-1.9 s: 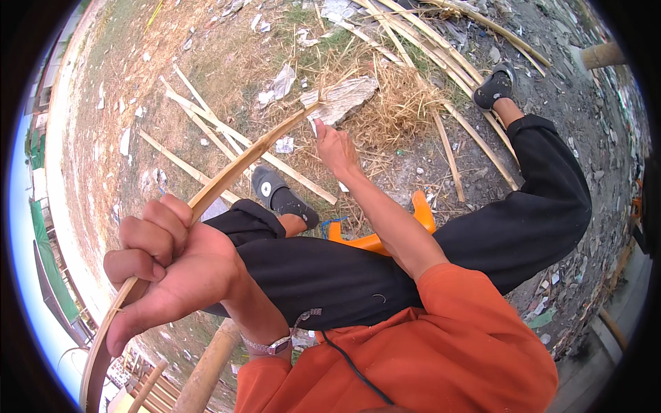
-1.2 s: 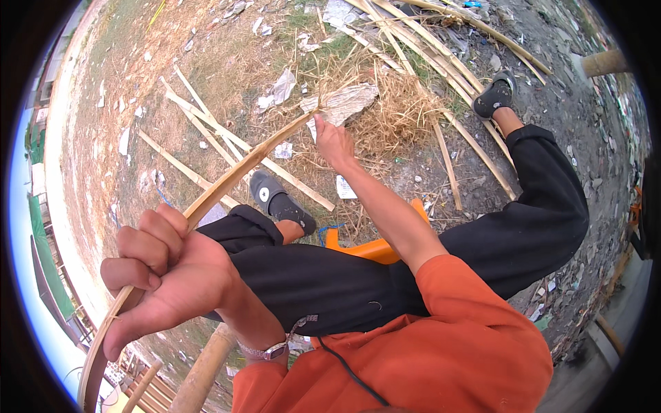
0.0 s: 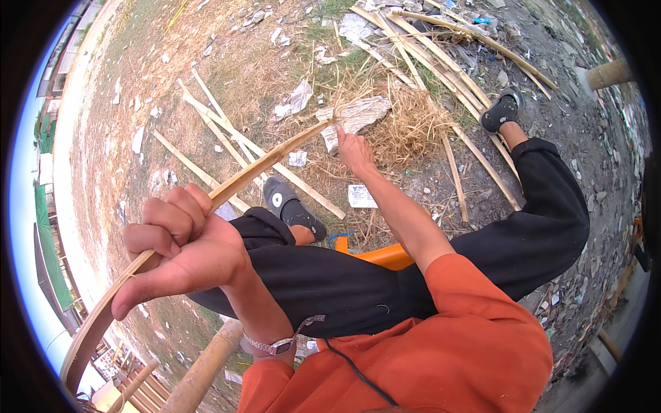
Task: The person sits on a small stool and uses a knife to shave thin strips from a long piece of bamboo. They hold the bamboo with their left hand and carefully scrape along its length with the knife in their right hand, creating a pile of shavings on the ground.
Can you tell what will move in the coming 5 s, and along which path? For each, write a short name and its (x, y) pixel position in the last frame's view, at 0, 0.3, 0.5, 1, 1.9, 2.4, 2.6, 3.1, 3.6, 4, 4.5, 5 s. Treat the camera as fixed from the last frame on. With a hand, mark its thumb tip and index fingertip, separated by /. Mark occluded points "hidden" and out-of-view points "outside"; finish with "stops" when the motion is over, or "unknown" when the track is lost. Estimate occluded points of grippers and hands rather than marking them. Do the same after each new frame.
long split bamboo strip: (229, 187) (236, 183) (224, 185) (207, 183) (219, 187) (231, 187) (227, 189) (237, 199) (258, 199) (245, 187) (260, 189) (254, 193)
blue-handled knife: (338, 128) (347, 135) (342, 129) (306, 133) (327, 134) (328, 124) (331, 119) (325, 135) (331, 147) (329, 140) (335, 128) (341, 126)
left hand: (121, 321)/(166, 245) (121, 327)/(169, 250) (114, 320)/(157, 245) (96, 276)/(145, 227) (106, 286)/(159, 234) (112, 298)/(164, 234) (115, 291)/(165, 234) (121, 329)/(175, 251) (147, 352)/(194, 268) (124, 327)/(178, 254) (123, 315)/(187, 244) (137, 342)/(193, 265)
right hand: (341, 127)/(347, 144) (352, 133)/(356, 150) (346, 128)/(349, 146) (312, 132)/(317, 152) (333, 132)/(338, 154) (331, 123)/(339, 136) (330, 121)/(344, 130) (329, 141)/(334, 142) (331, 159)/(338, 157) (330, 148)/(337, 147) (343, 138)/(344, 134) (344, 134)/(347, 135)

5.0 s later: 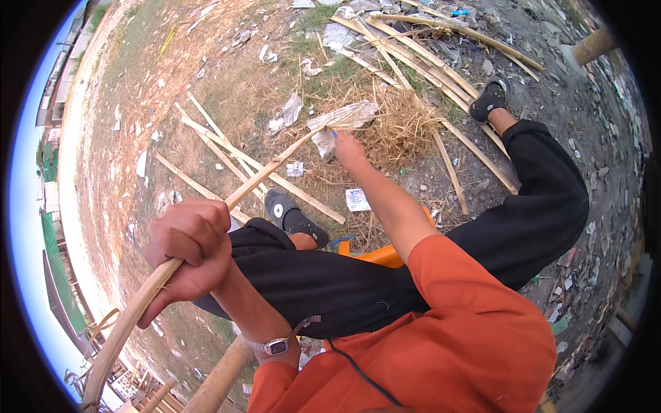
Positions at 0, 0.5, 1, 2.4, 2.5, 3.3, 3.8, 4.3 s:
long split bamboo strip: (240, 194) (219, 198) (225, 194) (215, 194) (214, 197) (222, 196) (227, 195) (244, 186)
blue-handled knife: (334, 133) (321, 140) (322, 145) (332, 144) (319, 143) (321, 143) (315, 147) (335, 133)
left hand: (139, 329)/(190, 260) (121, 315)/(165, 258) (120, 317)/(168, 256) (117, 309)/(163, 250) (120, 314)/(166, 255) unknown
right hand: (338, 140)/(341, 141) (319, 146)/(325, 144) (328, 151)/(333, 149) (331, 147)/(336, 147) (320, 149)/(327, 150) (325, 149)/(332, 147) (318, 151)/(325, 150) (342, 144)/(343, 139)

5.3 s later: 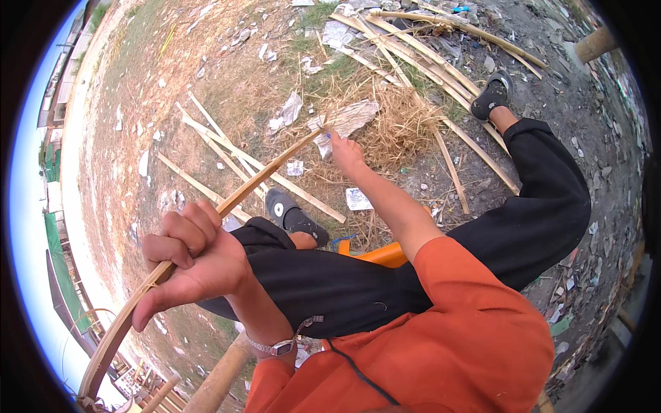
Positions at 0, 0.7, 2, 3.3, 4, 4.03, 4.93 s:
blue-handled knife: (327, 134) (318, 149) (331, 150) (324, 151) (322, 151) (322, 151) (315, 143)
left hand: (138, 329)/(180, 259) (130, 326)/(172, 258) (143, 343)/(187, 274) (152, 333)/(192, 284) (155, 344)/(193, 287) (154, 340)/(192, 286) (145, 344)/(187, 274)
right hand: (339, 148)/(337, 140) (319, 157)/(326, 156) (338, 149)/(344, 159) (329, 152)/(334, 164) (329, 151)/(332, 163) (328, 151)/(332, 162) (321, 149)/(323, 160)

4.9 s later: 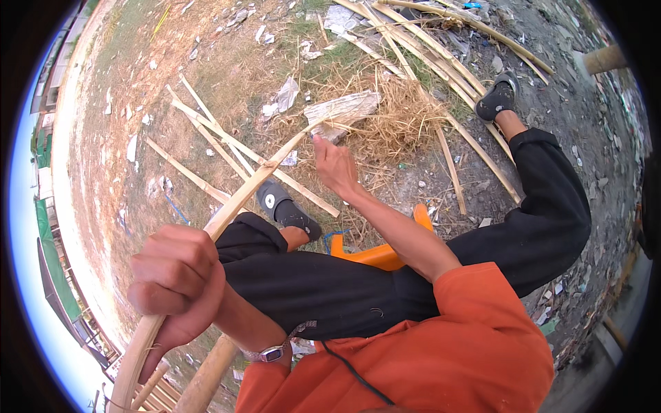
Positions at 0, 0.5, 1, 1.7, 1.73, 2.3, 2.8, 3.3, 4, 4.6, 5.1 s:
long split bamboo strip: (225, 214) (217, 208) (211, 211) (201, 209) (199, 209) (202, 205) (200, 216) (207, 221) (203, 216) (190, 215) (190, 216)
blue-handled knife: (313, 135) (315, 131) (316, 141) (331, 134) (330, 135) (319, 128) (334, 134) (330, 146) (340, 149) (308, 139) (333, 146)
left hand: (144, 381)/(178, 302) (129, 369)/(167, 294) (125, 365)/(159, 292) (111, 349)/(145, 282) (110, 348)/(144, 281) (109, 345)/(143, 277) (113, 342)/(146, 280) (119, 355)/(154, 290) (114, 353)/(149, 292) (104, 332)/(137, 276) (106, 335)/(139, 278)
right hand: (320, 142)/(321, 153) (324, 135)/(329, 148) (320, 140)/(321, 154) (332, 128)/(329, 149) (331, 128)/(328, 151) (322, 130)/(330, 140) (336, 123)/(334, 145) (336, 139)/(343, 152) (344, 134)/(340, 159) (316, 140)/(325, 157) (331, 144)/(339, 163)

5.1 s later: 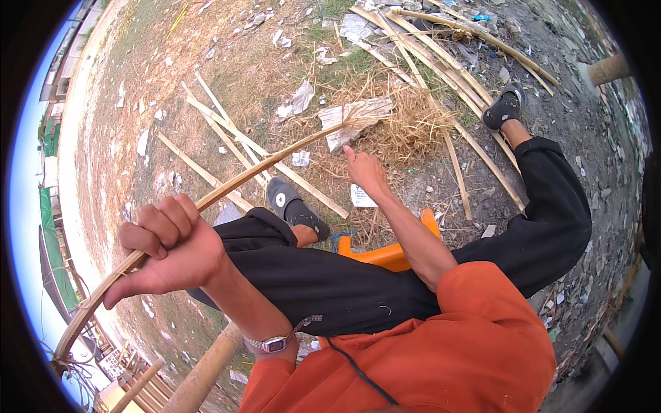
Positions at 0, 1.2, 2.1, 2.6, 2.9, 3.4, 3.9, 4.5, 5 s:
long split bamboo strip: (213, 196) (253, 205) (262, 202) (260, 205) (264, 205) (261, 208) (265, 208) (238, 207) (225, 216)
blue-handled knife: (345, 148) (331, 158) (373, 153) (329, 155) (335, 151) (340, 157) (327, 154) (349, 146) (332, 148)
left hand: (112, 309)/(154, 252) (139, 335)/(189, 269) (139, 328)/(194, 263) (139, 329)/(191, 264) (144, 330)/(196, 265) (136, 312)/(187, 257) (133, 309)/(188, 258) (115, 288)/(162, 248) (111, 279)/(157, 247)
right hand: (343, 145)/(350, 164) (342, 163)/(347, 174) (377, 157)/(376, 172) (343, 164)/(347, 179) (343, 162)/(347, 174) (344, 165)/(351, 175) (335, 160)/(343, 171) (358, 145)/(358, 160) (341, 153)/(348, 162)

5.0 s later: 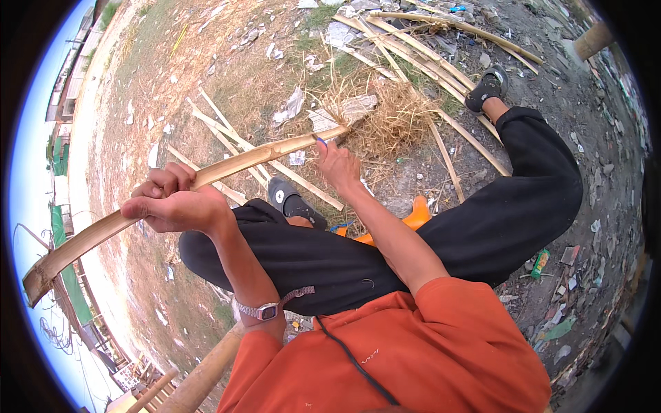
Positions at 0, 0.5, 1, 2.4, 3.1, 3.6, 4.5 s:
long split bamboo strip: (212, 173) (234, 166) (239, 167) (241, 166) (238, 163) (237, 168) (249, 168)
blue-handled knife: (320, 140) (329, 142) (350, 133) (329, 139) (340, 154) (332, 144) (358, 137)
left hand: (121, 212)/(160, 198) (129, 217)/(172, 197) (130, 227)/(176, 199) (133, 244)/(178, 205) (128, 243)/(174, 205) (125, 241)/(174, 209) (135, 256)/(185, 214)
right hand: (328, 144)/(337, 153) (335, 142)/(340, 155) (347, 135)/(358, 144) (335, 140)/(338, 159) (340, 151)/(350, 169) (334, 144)/(341, 161) (357, 137)/(366, 148)

